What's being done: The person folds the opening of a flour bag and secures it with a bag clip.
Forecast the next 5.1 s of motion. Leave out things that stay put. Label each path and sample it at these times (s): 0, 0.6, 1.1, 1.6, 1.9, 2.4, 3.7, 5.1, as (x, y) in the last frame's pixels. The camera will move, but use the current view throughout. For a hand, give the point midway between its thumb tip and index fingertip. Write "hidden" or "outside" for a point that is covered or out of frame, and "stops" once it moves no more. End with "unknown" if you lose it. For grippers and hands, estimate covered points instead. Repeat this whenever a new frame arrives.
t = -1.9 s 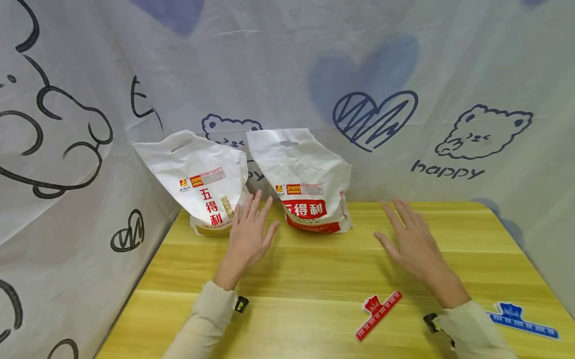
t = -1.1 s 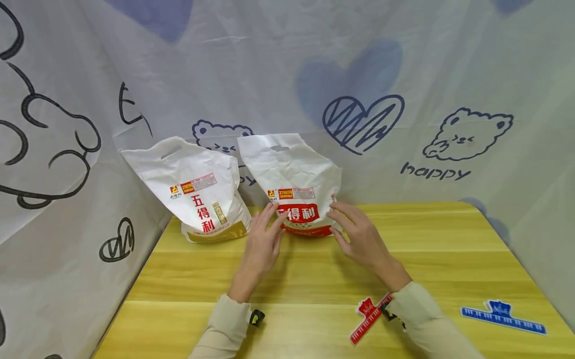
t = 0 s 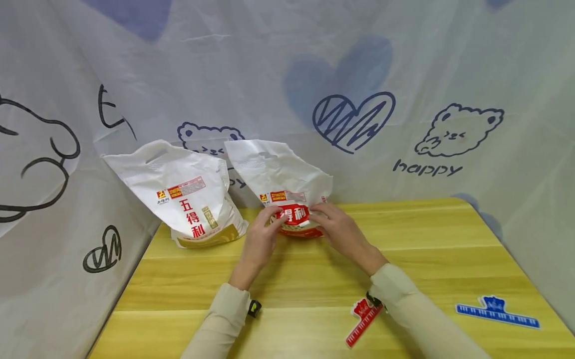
white flour bag with red label: (287, 191) (285, 192) (285, 194) (287, 199) (290, 203) (293, 212) (297, 224) (298, 231)
left hand: (282, 219) (278, 216) (279, 218) (282, 224) (284, 229) (287, 237) (291, 255) (291, 265)
right hand: (310, 220) (308, 219) (308, 220) (311, 223) (314, 227) (319, 237) (326, 252) (330, 265)

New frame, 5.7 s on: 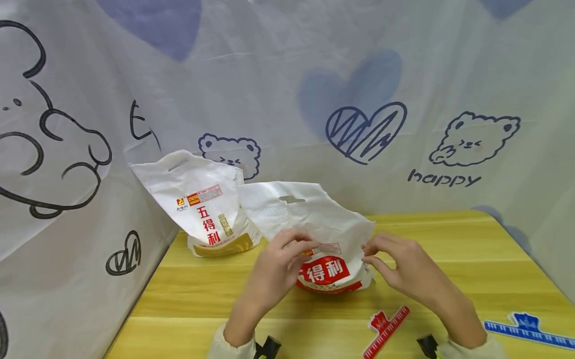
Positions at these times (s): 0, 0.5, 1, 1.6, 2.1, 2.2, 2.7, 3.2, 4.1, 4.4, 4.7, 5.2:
left hand: (311, 248) (302, 197) (314, 194) (301, 199) (306, 210) (303, 208) (300, 209) (297, 212) stops
right hand: (358, 257) (367, 225) (361, 225) (363, 226) (355, 233) (353, 234) (349, 228) (355, 228) (357, 229) (360, 231) (373, 234) (380, 248)

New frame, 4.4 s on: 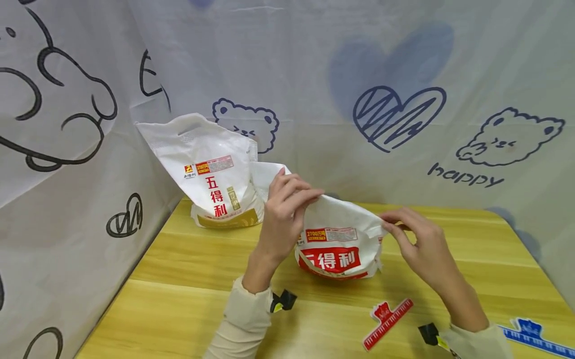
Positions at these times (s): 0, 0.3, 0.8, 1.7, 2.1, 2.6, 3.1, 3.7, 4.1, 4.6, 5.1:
red bag clip: (387, 322) (387, 322) (387, 322) (387, 322) (387, 322) (387, 322) (385, 325) (386, 326) (382, 322) (380, 316) (380, 311)
right hand: (377, 221) (391, 226) (395, 241) (372, 278) (367, 288) (370, 301) (373, 305) (375, 305) (379, 304) (381, 300) (381, 297)

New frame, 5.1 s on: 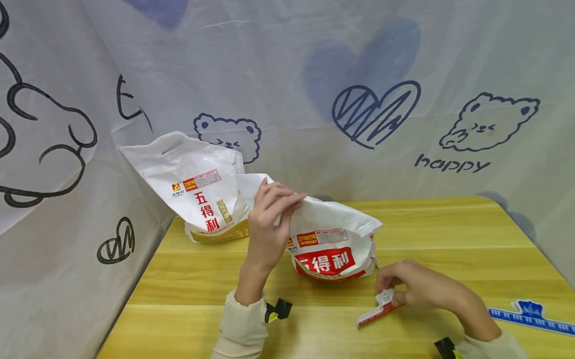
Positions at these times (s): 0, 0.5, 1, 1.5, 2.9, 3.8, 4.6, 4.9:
red bag clip: (380, 309) (384, 301) (391, 295) (397, 292) (416, 273) (422, 257) (425, 244) (426, 239)
right hand: (380, 295) (384, 289) (390, 283) (396, 281) (412, 265) (419, 250) (422, 240) (424, 237)

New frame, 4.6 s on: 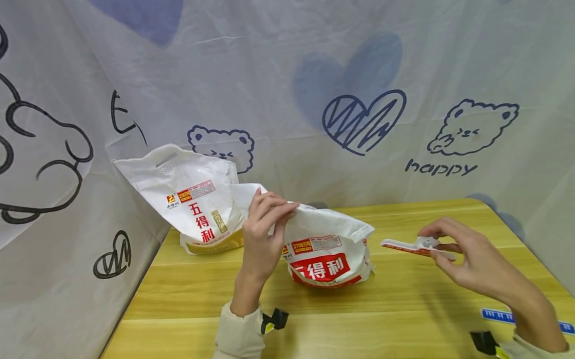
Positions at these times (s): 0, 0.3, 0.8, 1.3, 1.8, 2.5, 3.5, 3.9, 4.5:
red bag clip: (417, 247) (417, 242) (416, 237) (416, 234) (414, 233) (405, 220) (384, 210) (373, 206) (360, 205)
right hand: (414, 244) (416, 240) (415, 235) (417, 229) (415, 227) (407, 214) (386, 205) (375, 199) (362, 198)

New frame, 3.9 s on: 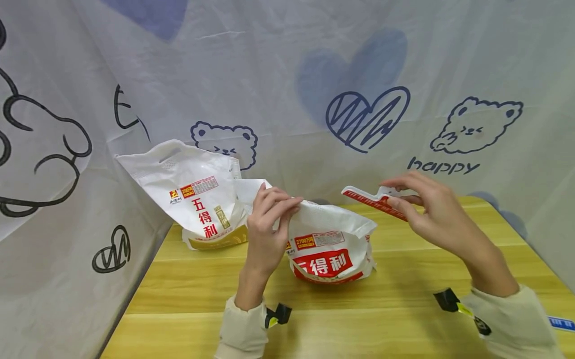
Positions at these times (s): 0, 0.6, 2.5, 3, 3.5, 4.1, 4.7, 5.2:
red bag clip: (376, 201) (364, 201) (349, 206) (345, 208) (341, 210) (335, 215) stops
right hand: (379, 194) (366, 193) (354, 196) (350, 198) (345, 200) (338, 206) (337, 208) (337, 211)

